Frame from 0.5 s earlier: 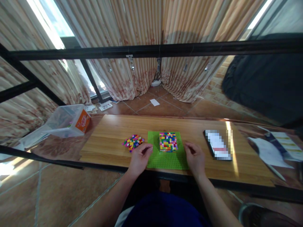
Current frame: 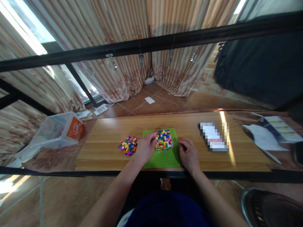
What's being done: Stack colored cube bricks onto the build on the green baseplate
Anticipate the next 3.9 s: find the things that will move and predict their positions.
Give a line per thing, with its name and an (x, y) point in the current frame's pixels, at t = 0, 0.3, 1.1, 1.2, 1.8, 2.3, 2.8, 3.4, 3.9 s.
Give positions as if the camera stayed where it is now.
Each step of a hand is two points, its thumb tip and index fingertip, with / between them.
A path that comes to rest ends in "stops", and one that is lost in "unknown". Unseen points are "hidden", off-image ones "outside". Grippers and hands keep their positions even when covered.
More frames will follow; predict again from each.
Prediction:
left hand: (155, 139)/(158, 139) (160, 138)/(162, 138) (158, 135)/(161, 131) (159, 134)/(160, 129) (162, 135)/(162, 132) (139, 144)/(140, 141) (135, 146)/(135, 143) (158, 141)/(159, 141) (160, 138)/(161, 139)

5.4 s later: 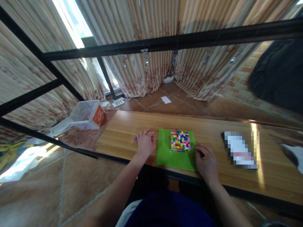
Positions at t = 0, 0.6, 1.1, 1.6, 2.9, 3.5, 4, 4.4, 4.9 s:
small purple brick: hidden hidden (164, 137) (166, 138) (174, 136) (173, 136) (173, 135) hidden hidden
left hand: (154, 138)/(155, 135) (153, 137)/(155, 137) (164, 139)/(166, 137) (166, 139)/(168, 139) (173, 138)/(176, 137) (171, 138)/(173, 139) (171, 138)/(173, 138) (173, 143)/(176, 137) (173, 143)/(177, 139)

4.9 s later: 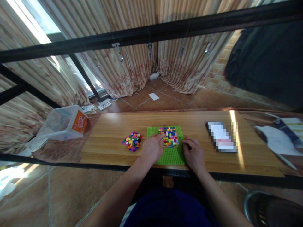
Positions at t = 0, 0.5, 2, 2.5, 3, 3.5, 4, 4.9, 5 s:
small yellow-orange brick: hidden (155, 140) (159, 135) (160, 133) hidden hidden hidden hidden hidden
left hand: (161, 141)/(165, 136) (156, 141)/(158, 138) (160, 138)/(160, 134) (160, 133)/(160, 134) (160, 134)/(162, 135) (136, 143)/(138, 138) (141, 138)/(143, 138) (158, 137)/(161, 135) (159, 136)/(161, 135)

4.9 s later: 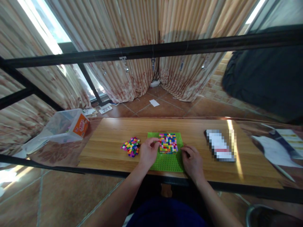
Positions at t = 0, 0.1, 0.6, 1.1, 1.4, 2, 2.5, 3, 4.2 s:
left hand: (158, 143)/(160, 141) (159, 142)/(161, 141) (161, 143)/(161, 141) (162, 141)/(162, 140) (163, 140)/(163, 140) (132, 148)/(133, 145) (142, 161)/(131, 140) (142, 155)/(142, 139) (141, 150)/(141, 145)
right hand: (183, 151)/(180, 150) (183, 150)/(180, 150) (184, 151)/(180, 150) (184, 151)/(180, 151) (183, 151)/(180, 151) (183, 152)/(181, 151) (158, 156)/(154, 153) (141, 148)/(139, 147) (167, 142)/(165, 142)

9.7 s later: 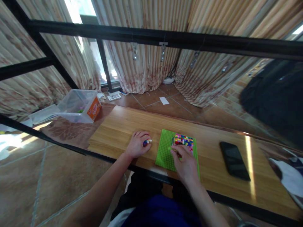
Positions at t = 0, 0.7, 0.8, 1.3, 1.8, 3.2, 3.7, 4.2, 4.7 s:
small light green brick: (169, 149) (184, 143) (184, 143) hidden hidden hidden hidden hidden hidden
left hand: (149, 144)/(151, 141) (150, 143)/(151, 140) (149, 143)/(151, 140) (149, 143)/(150, 140) (150, 144)/(151, 140) (145, 135)/(147, 131) stops
right hand: (172, 150)/(170, 148) (186, 146)/(184, 143) (187, 146)/(184, 143) (187, 140)/(189, 139) (186, 142)/(188, 137) (162, 151)/(158, 150) (190, 147)/(187, 145) (187, 146)/(188, 142) (188, 143)/(188, 140)

